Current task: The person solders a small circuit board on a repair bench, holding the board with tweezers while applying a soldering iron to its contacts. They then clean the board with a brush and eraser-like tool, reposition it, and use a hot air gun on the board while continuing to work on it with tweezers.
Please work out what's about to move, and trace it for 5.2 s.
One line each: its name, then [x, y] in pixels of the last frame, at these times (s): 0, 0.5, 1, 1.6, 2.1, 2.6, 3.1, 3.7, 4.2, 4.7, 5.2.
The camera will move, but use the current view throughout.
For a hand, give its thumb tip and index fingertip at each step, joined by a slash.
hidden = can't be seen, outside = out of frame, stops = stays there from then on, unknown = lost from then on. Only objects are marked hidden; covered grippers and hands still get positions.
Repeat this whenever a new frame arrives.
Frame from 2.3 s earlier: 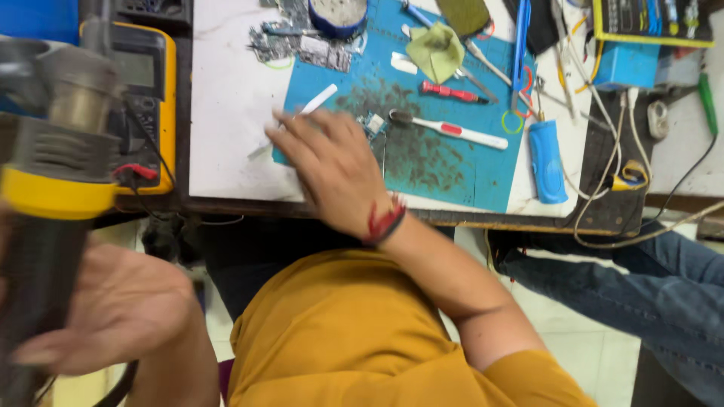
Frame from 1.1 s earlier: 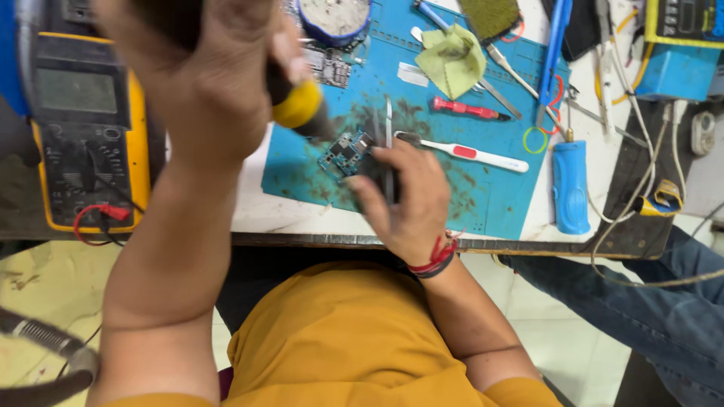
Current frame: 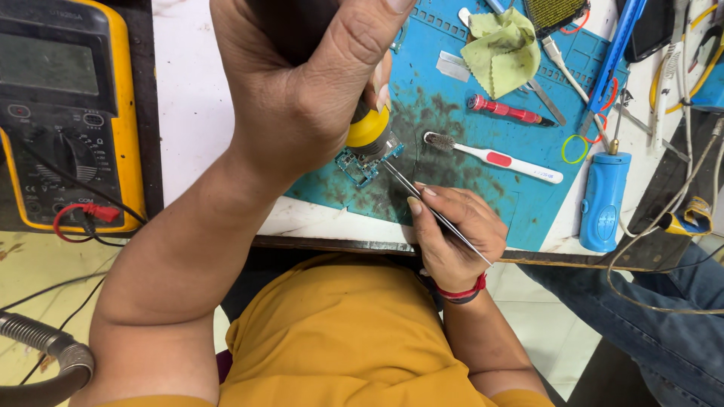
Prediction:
black hot air gun with yellow collar: [365, 127] [367, 126] [366, 125] [366, 126] [381, 153] [374, 151] [374, 152] [369, 146] stops
left hand: outside/[389, 50] outside/[392, 45] outside/[391, 43] outside/[390, 42] [435, 44]/[384, 110] [444, 37]/[380, 102] [442, 37]/[373, 108] [432, 22]/[408, 85] [408, 26]/[397, 74] [413, 23]/[400, 69] [415, 25]/[397, 76]

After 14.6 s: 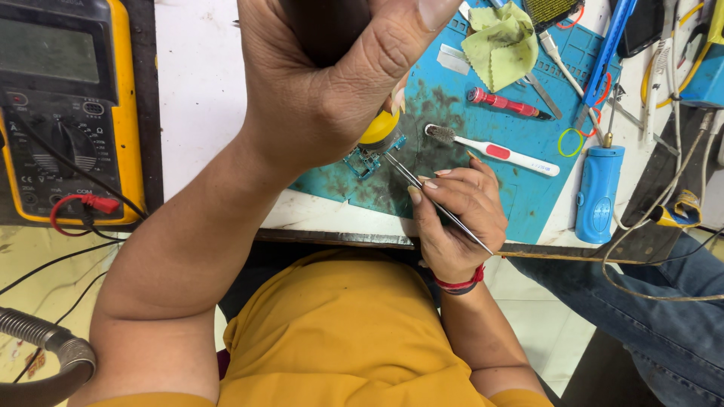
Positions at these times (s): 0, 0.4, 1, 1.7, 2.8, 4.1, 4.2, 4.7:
left hand: [441, 7]/[409, 63] [432, 12]/[408, 66] [430, 14]/[403, 64] [430, 18]/[408, 67] [423, 13]/[412, 51] [424, 9]/[419, 47] [424, 11]/[419, 48] [418, 9]/[410, 49]

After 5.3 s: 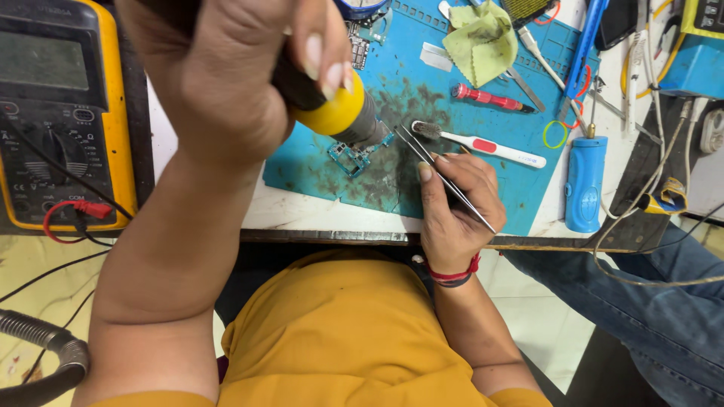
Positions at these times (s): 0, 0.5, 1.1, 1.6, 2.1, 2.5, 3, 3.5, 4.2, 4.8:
black hot air gun with yellow collar: [322, 104] [90, 253] outside outside hidden hidden hidden hidden hidden hidden
metal tweezers: [446, 180] [457, 187] [452, 194] [448, 193] [432, 197] [428, 198] stops
small blue circuit board: [358, 150] [358, 150] [358, 150] [358, 150] [361, 140] stops
left hand: outside/[286, 35] outside/[43, 295] outside [312, 214]/[287, 195] [341, 171]/[341, 117] [345, 170]/[343, 117] [345, 168]/[345, 116] [346, 169]/[346, 119] [346, 170]/[346, 124] unknown
right hand: [424, 168]/[438, 161] [436, 178]/[452, 168] [432, 185]/[449, 176] [429, 188]/[446, 175] [414, 187]/[424, 179] [410, 190]/[423, 179] stops

